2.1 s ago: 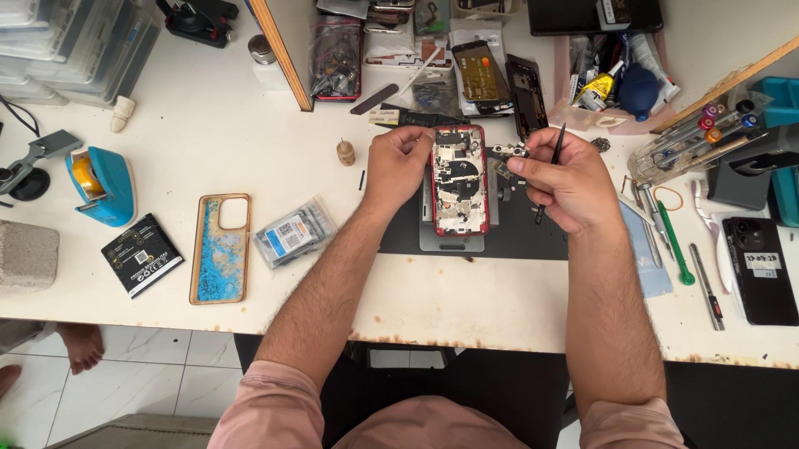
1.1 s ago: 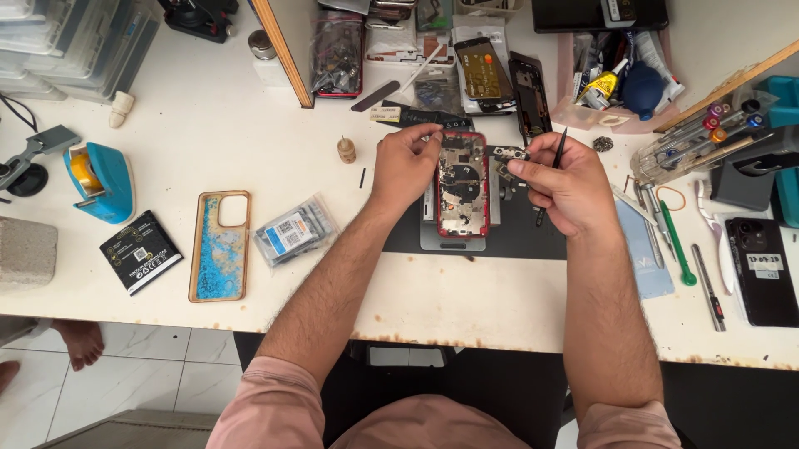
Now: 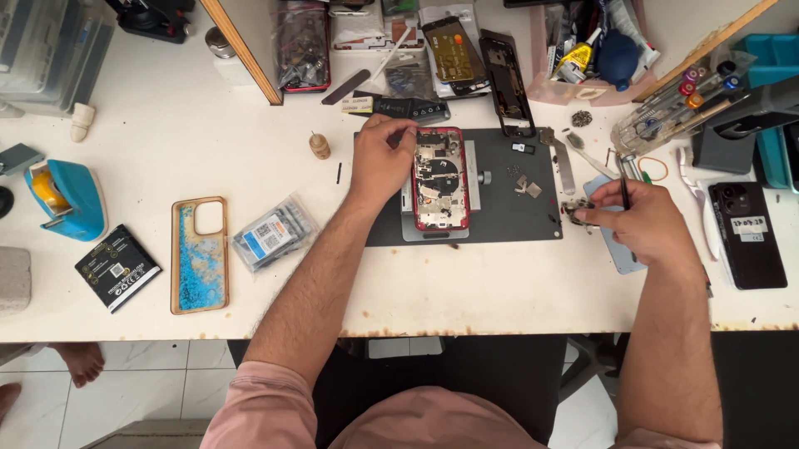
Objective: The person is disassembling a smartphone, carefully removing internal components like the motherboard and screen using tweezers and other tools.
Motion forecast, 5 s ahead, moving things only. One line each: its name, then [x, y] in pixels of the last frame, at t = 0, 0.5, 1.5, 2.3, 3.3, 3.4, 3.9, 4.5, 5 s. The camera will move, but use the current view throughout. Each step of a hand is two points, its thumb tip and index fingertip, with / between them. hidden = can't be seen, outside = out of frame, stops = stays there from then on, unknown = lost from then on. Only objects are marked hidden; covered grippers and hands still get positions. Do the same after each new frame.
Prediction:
black tweezers: [624, 193] [644, 189] [481, 156] [450, 192] [436, 208] [434, 209] [437, 214] stops
left hand: [411, 129]/[420, 125] [409, 129]/[415, 122] [409, 141]/[413, 123] [411, 180]/[405, 138] stops
right hand: [578, 211]/[595, 204] [612, 184]/[637, 167] [477, 144]/[484, 136] [434, 184]/[426, 174] [424, 199]/[412, 190] [423, 197]/[411, 188] [423, 197]/[413, 188] [424, 193]/[412, 186] [424, 198]/[414, 192]

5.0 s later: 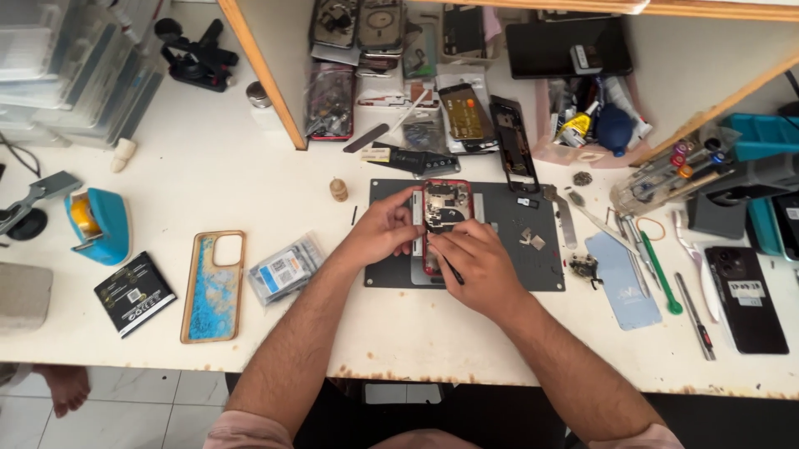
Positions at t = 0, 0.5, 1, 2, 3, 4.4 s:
black tweezers: [448, 263] [450, 259] [449, 264] [448, 264] [449, 238] [472, 211]
right hand: [436, 247]/[427, 241] [439, 240]/[427, 234] [435, 247]/[423, 241] [435, 245]/[425, 239] [434, 222]/[423, 215] [453, 201]/[446, 195]

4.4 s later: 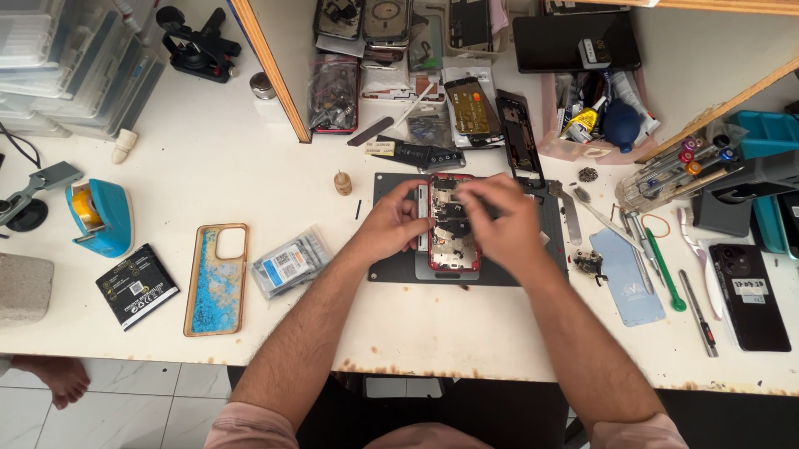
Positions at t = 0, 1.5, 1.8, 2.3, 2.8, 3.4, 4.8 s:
black tweezers: [482, 205] hidden [571, 217] [579, 210] [580, 210] [576, 212] [534, 229]
left hand: [431, 222]/[428, 186] [379, 202]/[370, 208] [393, 220]/[370, 222] [400, 222]/[369, 217] [402, 218]/[369, 216] [409, 216]/[373, 213] [431, 229]/[431, 228]
right hand: [462, 194]/[456, 188] [569, 168]/[555, 177] [555, 209]/[560, 228] [557, 206]/[564, 227] [562, 202]/[567, 224] [549, 212]/[563, 224] [509, 229]/[507, 217]

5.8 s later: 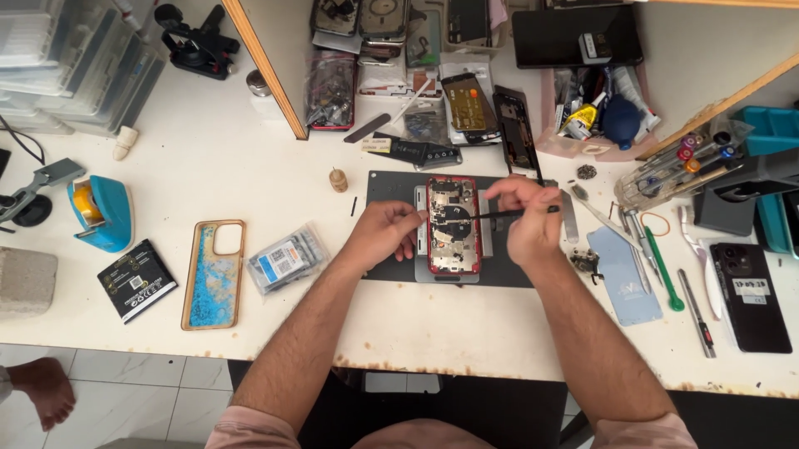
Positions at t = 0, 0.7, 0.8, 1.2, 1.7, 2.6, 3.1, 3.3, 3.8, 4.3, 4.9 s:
black tweezers: [506, 213] [460, 212] [458, 213] [457, 216] [456, 216] [516, 235] [516, 248] stops
left hand: [422, 216]/[423, 225] [422, 216]/[418, 202] stops
right hand: [566, 188]/[487, 196] [445, 206]/[439, 195] [444, 206]/[437, 197] [441, 207]/[432, 199] [440, 203]/[433, 196] [500, 240]/[499, 230] [501, 237]/[510, 244] [501, 236]/[511, 248] [497, 239]/[509, 252] [494, 239]/[509, 245] [497, 236]/[511, 251]

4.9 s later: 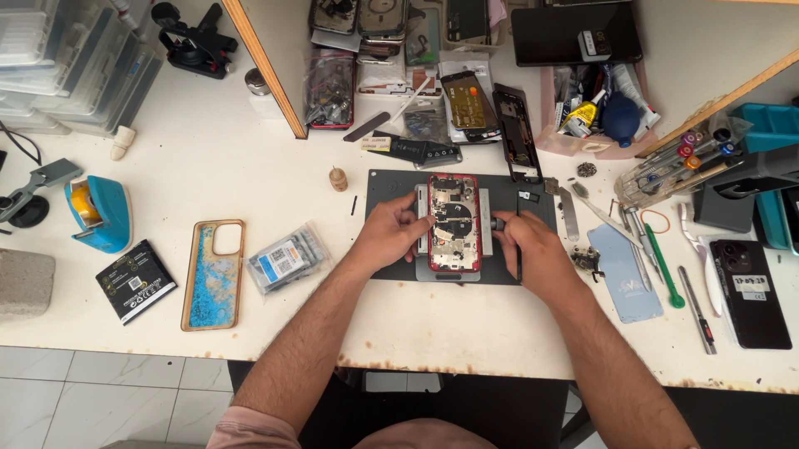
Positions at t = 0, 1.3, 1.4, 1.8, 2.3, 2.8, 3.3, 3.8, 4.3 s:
black tweezers: [518, 249] [526, 249] [524, 248] [541, 212] [515, 222] [506, 222] [507, 219] [507, 221] [514, 219]
right hand: [498, 233]/[512, 248] [500, 235]/[518, 250] [499, 237]/[517, 251] [574, 216]/[538, 190] [486, 216]/[483, 205] stops

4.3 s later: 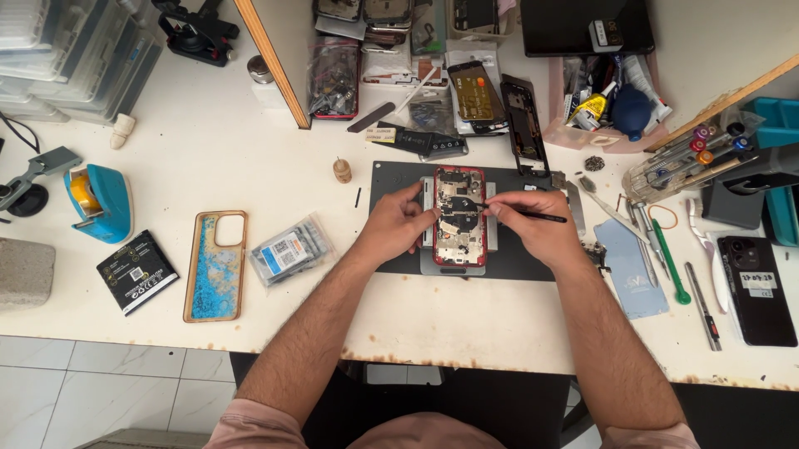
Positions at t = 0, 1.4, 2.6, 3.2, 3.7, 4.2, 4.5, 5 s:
black tweezers: [522, 212] [559, 292] [478, 244] [473, 241] [472, 245] stops
right hand: [490, 209]/[487, 201] [542, 277]/[535, 271] [460, 230]/[452, 220] [458, 225]/[451, 216] stops

